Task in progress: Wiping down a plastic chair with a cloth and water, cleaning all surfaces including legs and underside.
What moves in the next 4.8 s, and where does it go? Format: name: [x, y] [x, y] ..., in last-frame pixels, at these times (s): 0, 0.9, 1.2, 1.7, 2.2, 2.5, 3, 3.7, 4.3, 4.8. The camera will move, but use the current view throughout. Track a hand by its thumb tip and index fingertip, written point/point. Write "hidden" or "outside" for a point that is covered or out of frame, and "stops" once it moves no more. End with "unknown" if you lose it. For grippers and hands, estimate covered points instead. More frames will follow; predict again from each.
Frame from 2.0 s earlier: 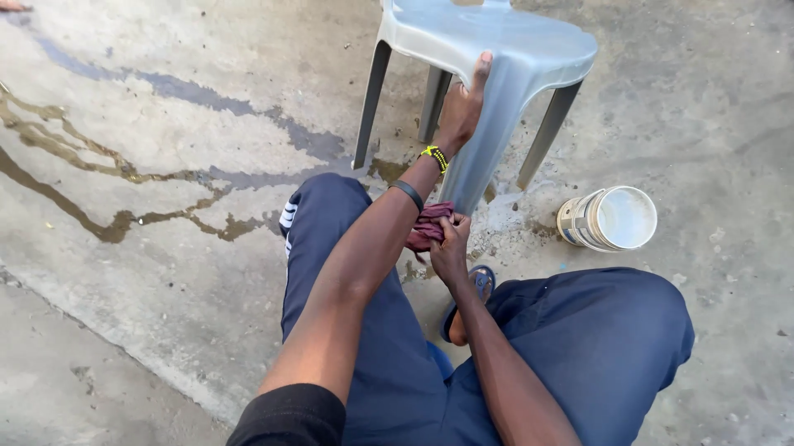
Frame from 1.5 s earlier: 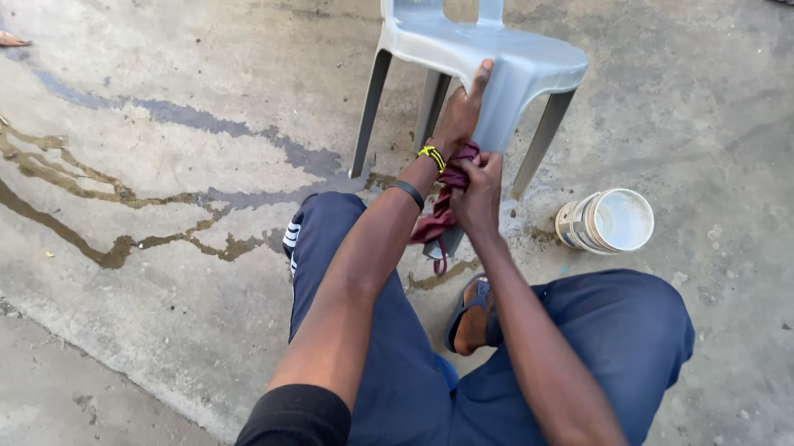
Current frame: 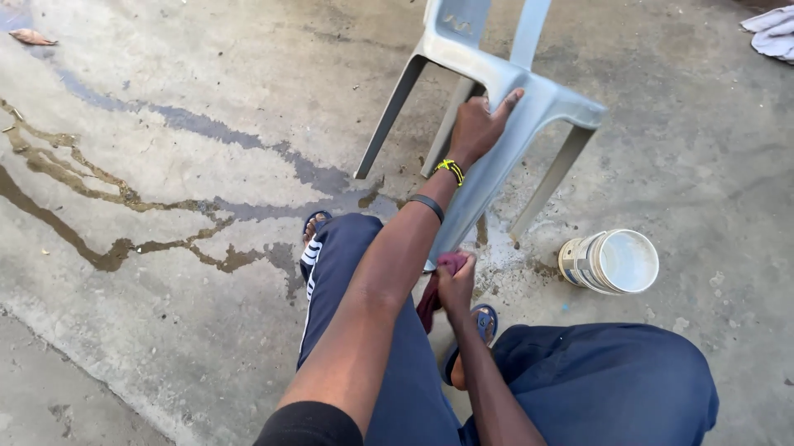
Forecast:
grey plastic chair: [519, 82] [495, 68] [484, 68] [483, 63] [467, 60] [474, 68] [481, 60] [482, 69] [478, 64] [476, 63]
maroon cloth: [440, 278] [459, 265] [460, 254] [460, 288] [453, 253] [471, 270] [453, 268] [454, 265] [458, 270] [470, 276]
left hand: [520, 94]/[493, 129] [508, 94]/[486, 123] [497, 102]/[486, 125] [502, 106]/[487, 128] [488, 98]/[474, 118] [512, 105]/[487, 129] [498, 96]/[478, 125] [500, 100]/[473, 128] [496, 93]/[461, 122] [491, 96]/[474, 121]
right hand: [438, 266]/[454, 258] [424, 272]/[448, 258] [463, 237]/[491, 220] [471, 255]/[477, 267] [461, 248]/[473, 253] [484, 261]/[501, 263] [457, 270]/[462, 266] [443, 277]/[449, 261] [464, 262]/[470, 264] [472, 266]/[478, 259]

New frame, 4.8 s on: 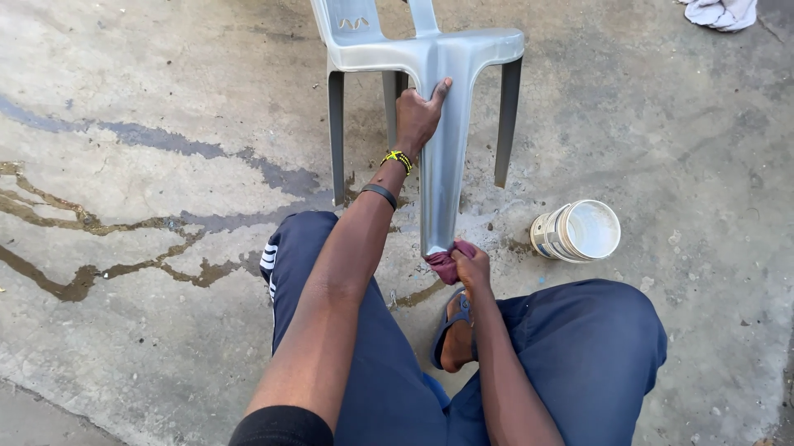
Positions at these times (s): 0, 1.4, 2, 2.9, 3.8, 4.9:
grey plastic chair: [429, 53] [439, 54] [453, 60] [440, 53] [450, 57] [434, 68]
maroon cloth: [448, 261] [448, 254] [468, 231] [446, 247] [435, 225] [476, 93]
left hand: [447, 84]/[434, 111] [447, 89]/[432, 118] [463, 95]/[442, 125] [445, 92]/[431, 119] [470, 102]/[459, 121] [465, 118]/[472, 141]
right hand: [448, 252]/[454, 244] [443, 237]/[445, 232] [460, 221]/[472, 218] [435, 247]/[445, 244] [421, 225]/[429, 215] [463, 88]/[484, 63]

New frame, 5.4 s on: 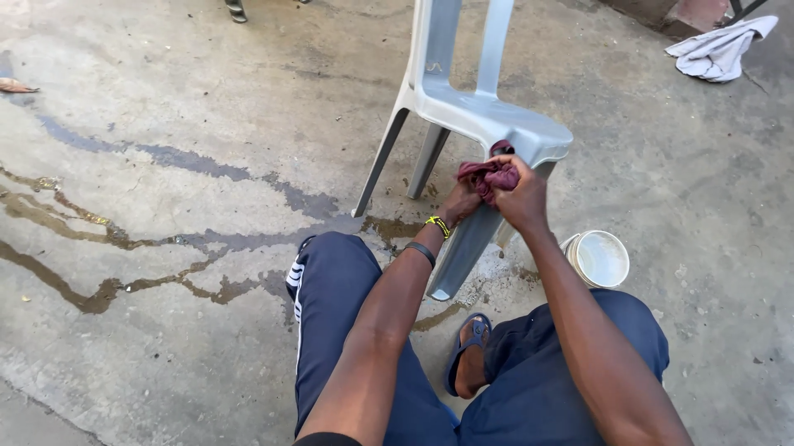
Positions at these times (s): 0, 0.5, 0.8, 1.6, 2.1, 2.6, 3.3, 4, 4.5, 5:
grey plastic chair: [484, 120] [494, 124] [478, 127] [462, 130] [463, 132] [458, 126] [444, 124] [404, 131] [432, 133] [427, 134]
maroon cloth: [489, 177] [589, 172] [557, 192] [544, 195] [545, 200] [554, 174] [493, 183] [465, 196] [521, 203] [482, 159]
left hand: [501, 188]/[497, 180] [466, 180]/[453, 179] [439, 174]/[424, 164] [410, 194]/[409, 168] [383, 132]/[379, 154] [342, 137]/[357, 159] [341, 148]/[352, 152] [386, 137]/[413, 141] [443, 137]/[462, 162] [456, 150]/[472, 172]
right hand: [486, 181]/[486, 165] [607, 155]/[614, 159] [561, 159]/[560, 168] [538, 163]/[535, 160] [538, 176]/[530, 178] [539, 147]/[543, 153] [470, 159]/[492, 169] [451, 165]/[460, 163] [527, 165]/[534, 161] [476, 188]/[469, 156]

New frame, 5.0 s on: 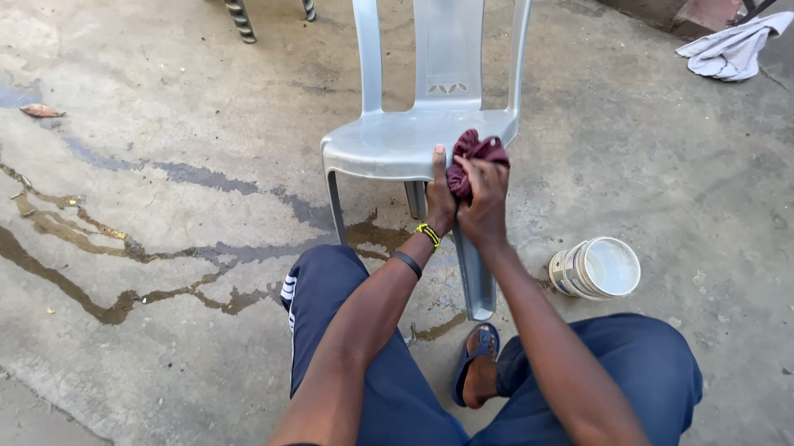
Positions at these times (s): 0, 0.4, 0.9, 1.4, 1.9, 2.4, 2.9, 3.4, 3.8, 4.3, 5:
grey plastic chair: [419, 139] [423, 133] [431, 130] [431, 127] [428, 123] [438, 125] [431, 122] [432, 97] [436, 94] [448, 90] [404, 94]
maroon cloth: [471, 161] [473, 230] [472, 178] [473, 276] [461, 220] [464, 255] [461, 281] [464, 268] [455, 286] [471, 228] [492, 273]
left hand: [447, 153]/[466, 174] [433, 133]/[453, 156] [449, 127]/[467, 148] [442, 124]/[436, 116] [434, 114]/[443, 124] [439, 113]/[458, 136] [433, 103]/[447, 125] [499, 170]/[473, 186] [468, 176]/[460, 205] [467, 176]/[458, 204] [440, 167]/[436, 193]
right hand: [468, 189]/[459, 159] [464, 250]/[464, 223] [462, 196]/[469, 164] [477, 289]/[474, 262] [446, 226]/[464, 209] [457, 256]/[465, 246] [457, 293]/[472, 273] [458, 280]/[471, 258] [464, 300]/[462, 279] [471, 238]/[475, 221] [502, 270]/[511, 265]

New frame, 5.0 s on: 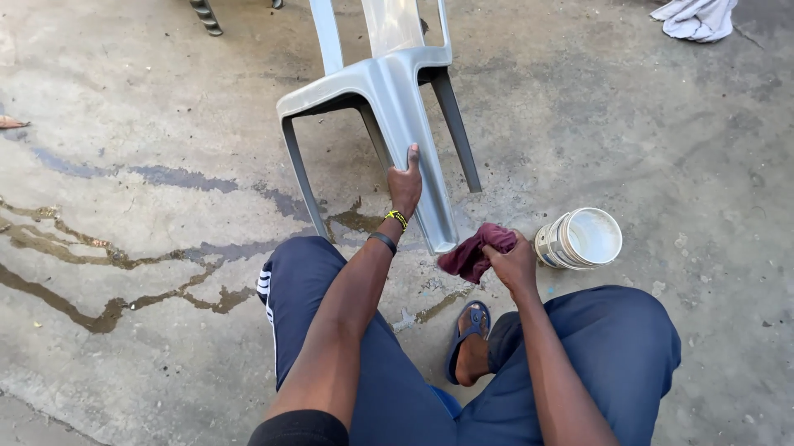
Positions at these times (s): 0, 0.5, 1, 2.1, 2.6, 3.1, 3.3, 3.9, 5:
grey plastic chair: [375, 77] [364, 86] [381, 78] [369, 92] [365, 89] [396, 76] [409, 75] [417, 88] [451, 71]
maroon cloth: [475, 253] [439, 254] [476, 255] [438, 268] [461, 238] [459, 260] [487, 243] [449, 257] [429, 265]
left hand: [417, 149]/[416, 176] [414, 154]/[414, 179] [422, 156]/[424, 183] [418, 162]/[422, 188] [416, 158]/[421, 180] [429, 159]/[428, 186] [437, 159]/[434, 188] [445, 162]/[439, 193] [458, 160]/[445, 190]
right hand: [484, 249]/[493, 243] [454, 263]/[450, 242] [495, 261]/[484, 236] [449, 288]/[441, 250] [454, 237]/[471, 224] [467, 255]/[475, 243] [485, 240]/[507, 229] [443, 256]/[449, 251] [419, 271]/[414, 269]

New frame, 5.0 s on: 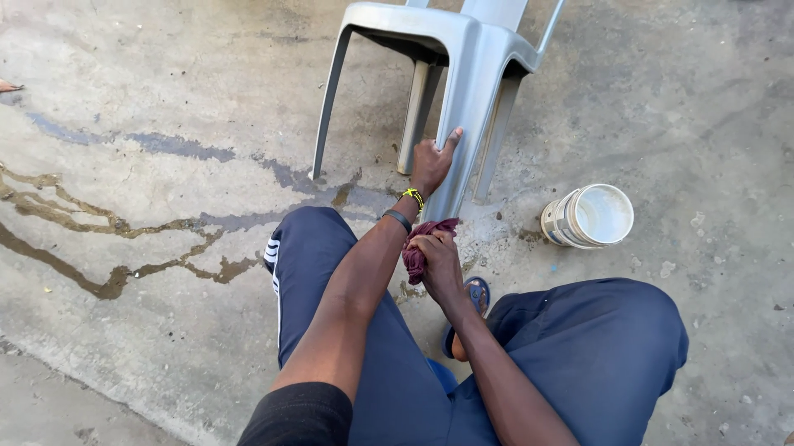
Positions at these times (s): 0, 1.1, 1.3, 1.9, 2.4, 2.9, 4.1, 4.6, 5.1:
grey plastic chair: [453, 31] [440, 29] [445, 33] [420, 31] [396, 28] [404, 37] [421, 164] [409, 163] [379, 94]
maroon cloth: [422, 245] [470, 200] [427, 239] [407, 283] [412, 257] [428, 240] [496, 244] [483, 238] [443, 115]
left hand: [458, 133]/[444, 165] [451, 126]/[441, 156] [447, 114]/[439, 142] [435, 114]/[431, 141] [427, 122]/[426, 157] [427, 136]/[423, 171] [447, 301]/[427, 277] [375, 241]/[325, 213] [342, 142]/[327, 153]
right hand: [412, 251]/[407, 248] [453, 209]/[457, 202] [440, 252]/[435, 221] [423, 292]/[406, 269] [424, 265]/[414, 250] [431, 260]/[444, 251] [483, 216]/[512, 229] [467, 206]/[475, 214] [411, 97]/[432, 103]

